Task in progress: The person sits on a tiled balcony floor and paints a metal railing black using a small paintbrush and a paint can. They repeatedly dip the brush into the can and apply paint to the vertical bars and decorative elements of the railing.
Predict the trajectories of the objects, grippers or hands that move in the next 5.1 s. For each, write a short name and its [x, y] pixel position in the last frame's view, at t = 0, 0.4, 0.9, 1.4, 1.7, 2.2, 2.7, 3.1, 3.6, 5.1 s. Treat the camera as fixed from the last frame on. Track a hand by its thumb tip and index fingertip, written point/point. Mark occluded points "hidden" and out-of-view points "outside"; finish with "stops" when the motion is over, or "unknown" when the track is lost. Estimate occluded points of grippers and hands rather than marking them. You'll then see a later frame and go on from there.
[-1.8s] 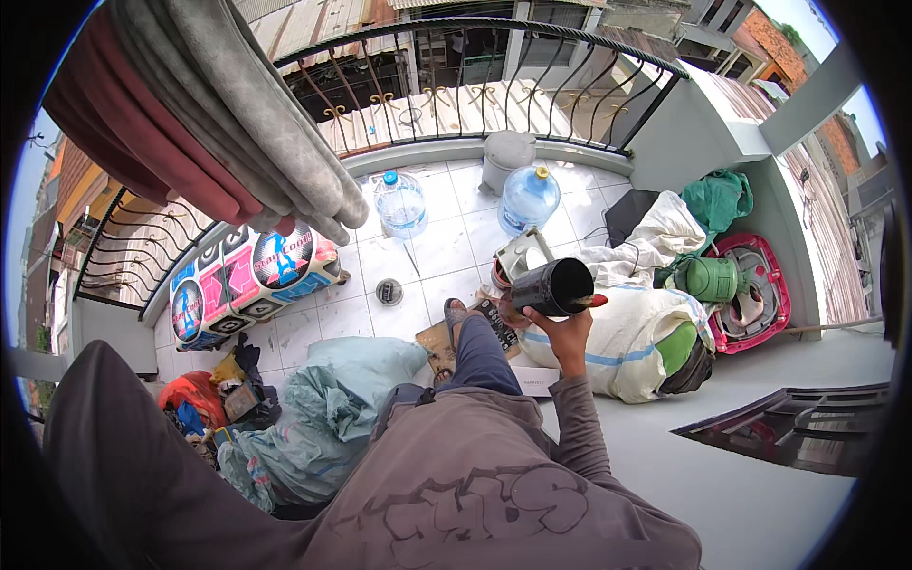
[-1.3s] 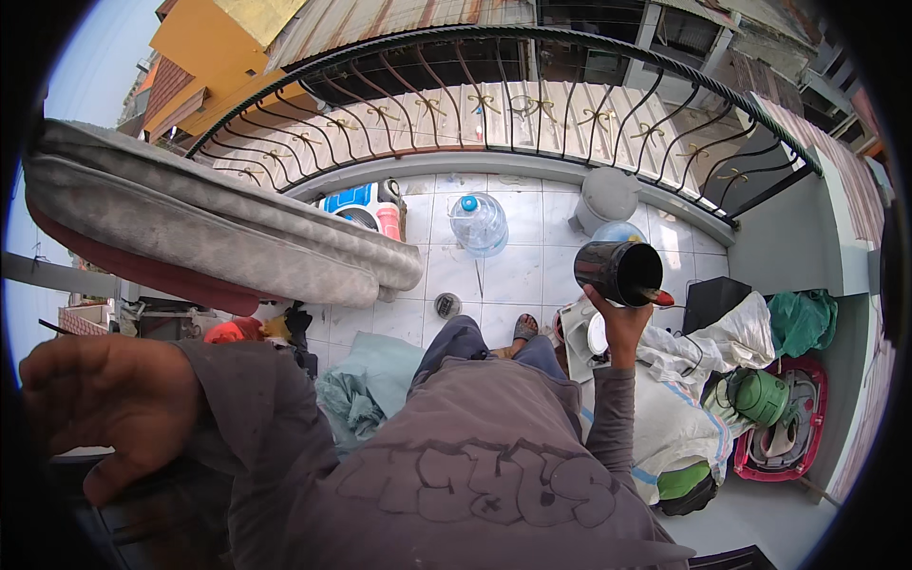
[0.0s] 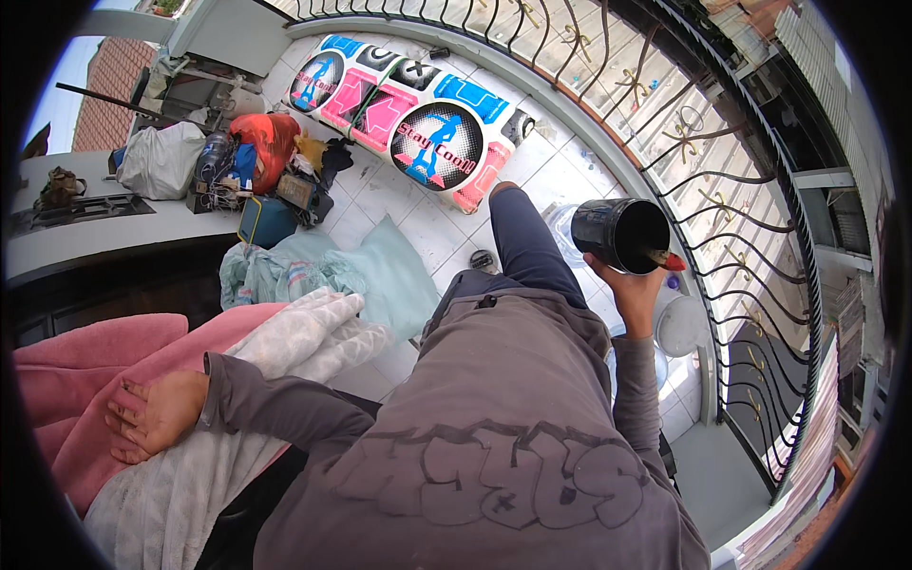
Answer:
black paint can: [620, 234] [609, 153] [559, 29] [546, 9] [547, 7] outside [457, 31] [472, 60] [527, 76] [531, 70]
red-handled paintbrush: [664, 259] [653, 171] [606, 37] [587, 17] [584, 13] outside [481, 32] [492, 67] [541, 84] [530, 66]
left hand: [124, 415]/[96, 415] [146, 271]/[126, 288] [460, 163]/[457, 160] [458, 131]/[448, 126] [452, 145]/[443, 139] [457, 94]/[452, 85] [447, 119]/[444, 104] [449, 111]/[447, 94] [482, 72]/[488, 48] [526, 83]/[533, 54]
right hand: [588, 257]/[616, 232] [581, 176]/[603, 151] [542, 52]/[555, 18] [535, 29]/outside [536, 26]/outside outside [451, 37]/[453, 22] [453, 71]/[478, 55] [510, 84]/[531, 73] [529, 73]/[530, 64]

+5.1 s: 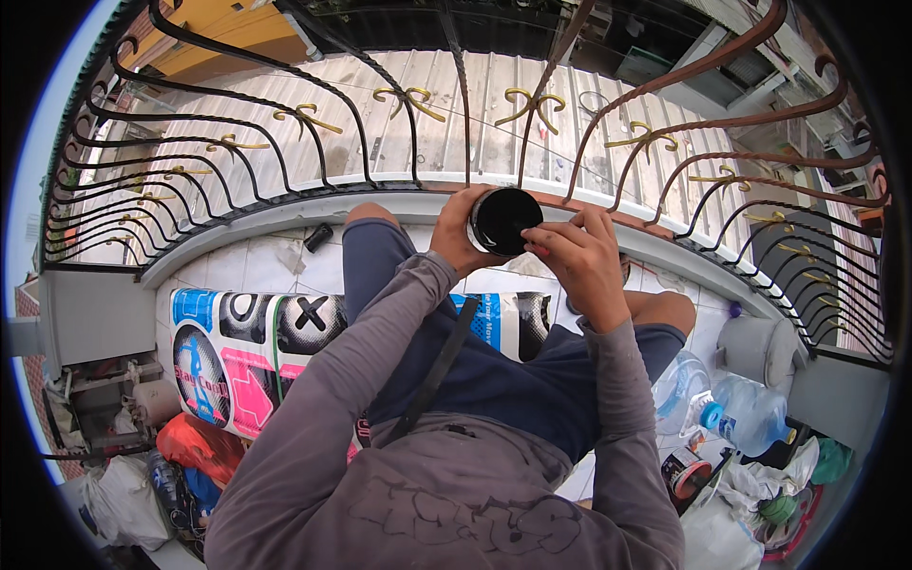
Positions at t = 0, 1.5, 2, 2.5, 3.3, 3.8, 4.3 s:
black paint can: [504, 221] [500, 205] [500, 206] [513, 214] [511, 210] [503, 200] [508, 206]
red-handled paintbrush: [529, 234] [551, 210] [556, 203] [565, 217] [584, 212] [591, 206] [596, 209]
left hand: [508, 250]/[493, 188] [507, 237]/[481, 183] [508, 236]/[480, 181] [519, 249]/[494, 191] [520, 243]/[491, 187] [517, 233]/[483, 183] [521, 240]/[492, 186]
right hand: [533, 249]/[529, 231] [576, 203]/[573, 199] [588, 197]/[587, 192] [562, 216]/[582, 211] [607, 201]/[604, 210] [610, 200]/[612, 207] [610, 207]/[612, 203]

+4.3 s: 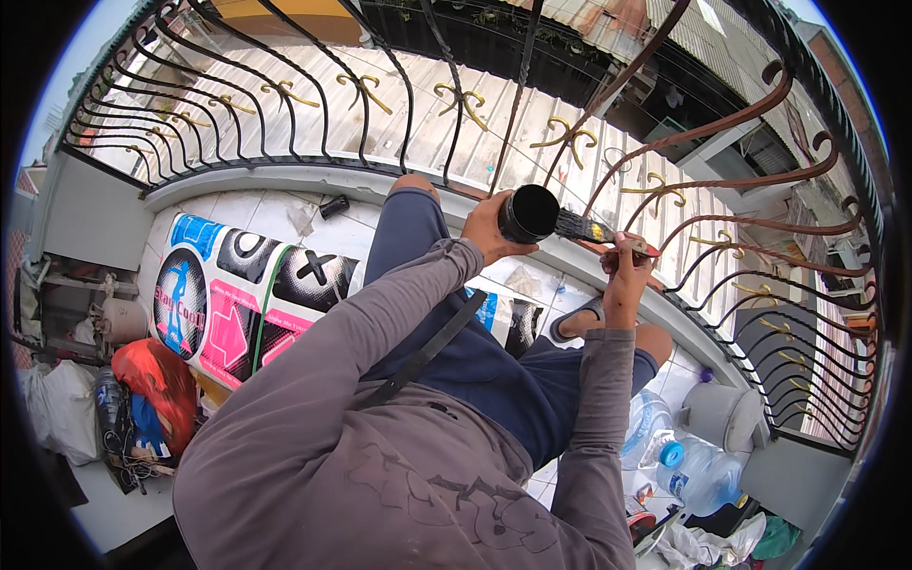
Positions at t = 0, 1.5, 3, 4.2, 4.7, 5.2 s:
black paint can: [527, 215] [492, 214] [439, 201] [487, 166] [500, 121] [501, 133]
red-handled paintbrush: [604, 235] [562, 218] [501, 196] [570, 172] [568, 108] [565, 131]
left hand: [531, 248]/[517, 195] [501, 246]/[483, 193] [460, 236]/[432, 193] [492, 201]/[479, 145] [502, 158]/[487, 105] [507, 165]/[489, 111]
right hand: [616, 235]/[618, 234] [578, 214]/[578, 215] [518, 189]/[520, 188] [591, 173]/[589, 174] [586, 106]/[587, 107] [582, 128]/[583, 131]

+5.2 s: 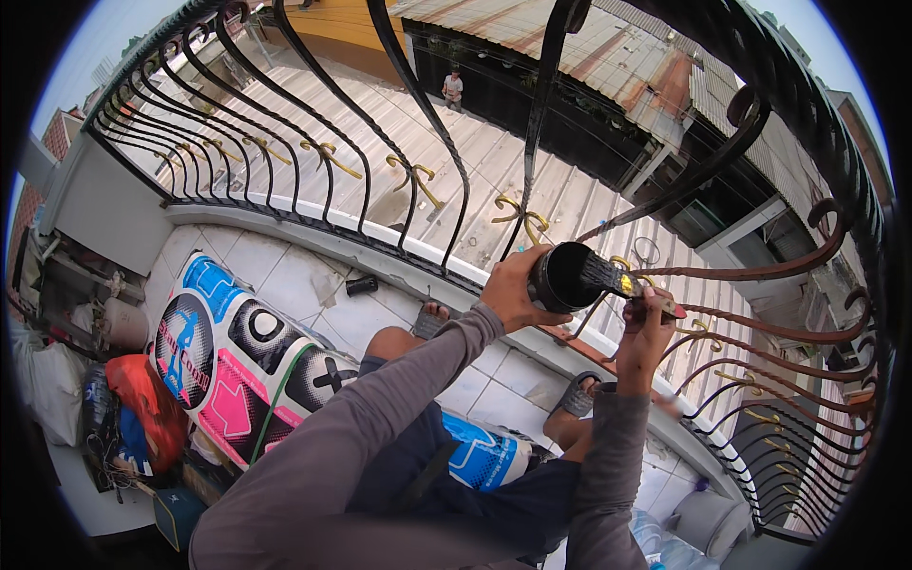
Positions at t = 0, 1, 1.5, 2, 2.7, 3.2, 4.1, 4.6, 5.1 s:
black paint can: [564, 278] [566, 280] [566, 284] [577, 279] [579, 277] [561, 277] [529, 253] [536, 251] [539, 250]
red-handled paintbrush: [631, 288] [636, 296] [636, 296] [650, 287] [648, 289] [633, 302] [618, 289] [616, 283] [609, 278]
left hand: [564, 317]/[556, 249] [565, 319]/[559, 250] [565, 323]/[558, 250] [573, 317]/[567, 252] [574, 317]/[568, 251] [556, 312]/[555, 245] [531, 290]/[517, 226] [536, 286]/[525, 221] [540, 283]/[530, 223]
right hand: [651, 289]/[649, 289] [658, 296]/[658, 295] [656, 296]/[656, 296] [660, 305]/[662, 290] [667, 300]/[662, 294] [655, 307]/[654, 308] [616, 292]/[629, 298] [613, 282]/[622, 285] [604, 279]/[613, 284]

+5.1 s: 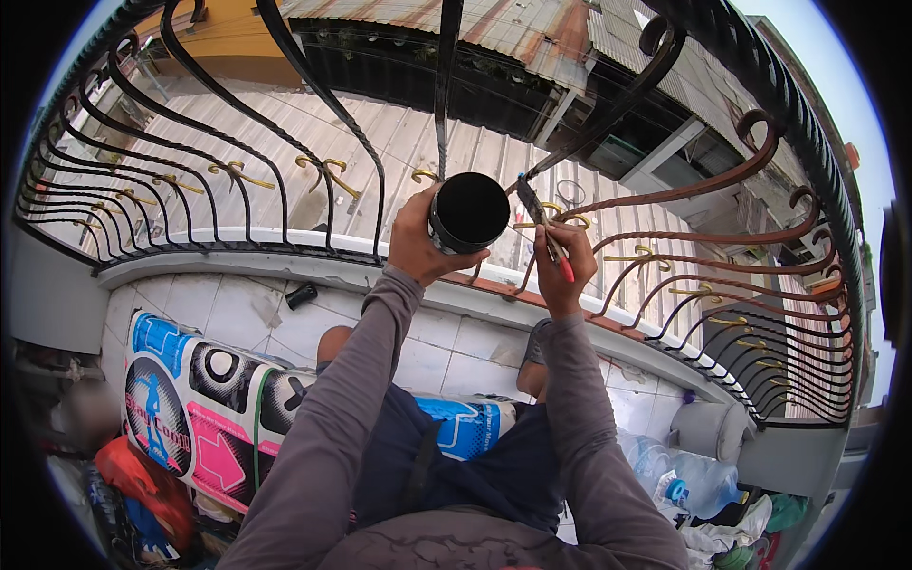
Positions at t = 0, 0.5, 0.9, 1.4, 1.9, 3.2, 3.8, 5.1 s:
black paint can: [467, 214] [455, 215] [452, 214] [409, 220] [340, 276] [350, 271] stops
red-handled paintbrush: [543, 225] [539, 219] [536, 219] [537, 215] [536, 215] [540, 216] [545, 204] [521, 220]
left hand: [475, 246]/[453, 190] [467, 249]/[442, 193] [470, 251]/[442, 197] [437, 257]/[408, 212] [368, 298]/[335, 254] [375, 288]/[347, 255] stops
right hand: [539, 228]/[549, 230] [532, 218]/[541, 220] [533, 217]/[540, 218] [543, 211]/[546, 216] [546, 210]/[543, 216] [549, 208]/[546, 219] [555, 206]/[551, 215] [529, 219]/[529, 228]

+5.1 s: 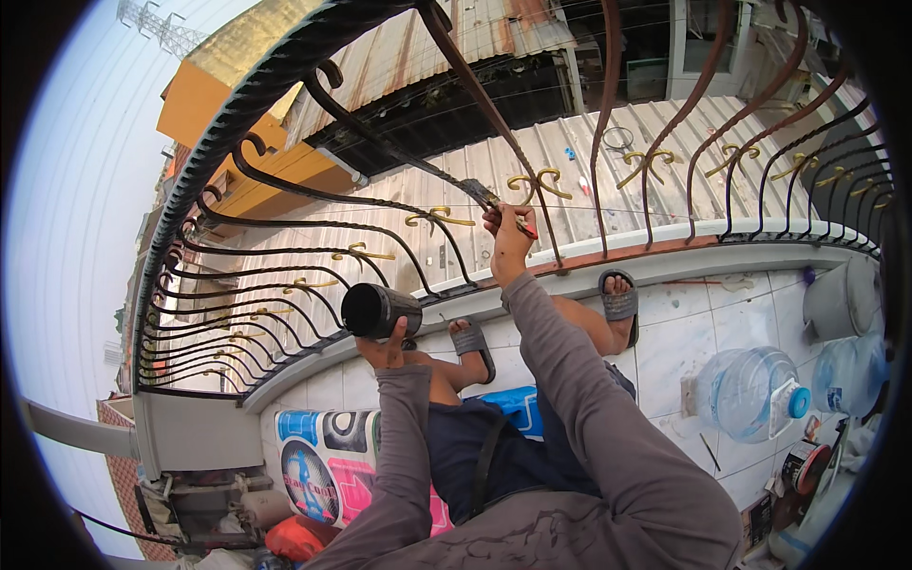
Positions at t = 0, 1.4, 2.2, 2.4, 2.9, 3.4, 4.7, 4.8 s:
black paint can: [379, 312] [379, 313] [395, 243] [415, 248] [402, 245] [394, 250] [372, 247] [370, 247]
left hand: [402, 317]/[372, 302] [403, 319]/[371, 302] [430, 268]/[392, 240] [443, 263]/[401, 237] [430, 262]/[383, 238] [418, 268]/[374, 243] [399, 260]/[353, 245] [396, 259]/[349, 247]
right hand: [503, 202]/[510, 208] [492, 204]/[499, 210] [495, 224]/[504, 220] [493, 217]/[501, 215] [485, 219]/[493, 220] [478, 215]/[486, 217] [479, 207]/[487, 208] [484, 213]/[492, 215]

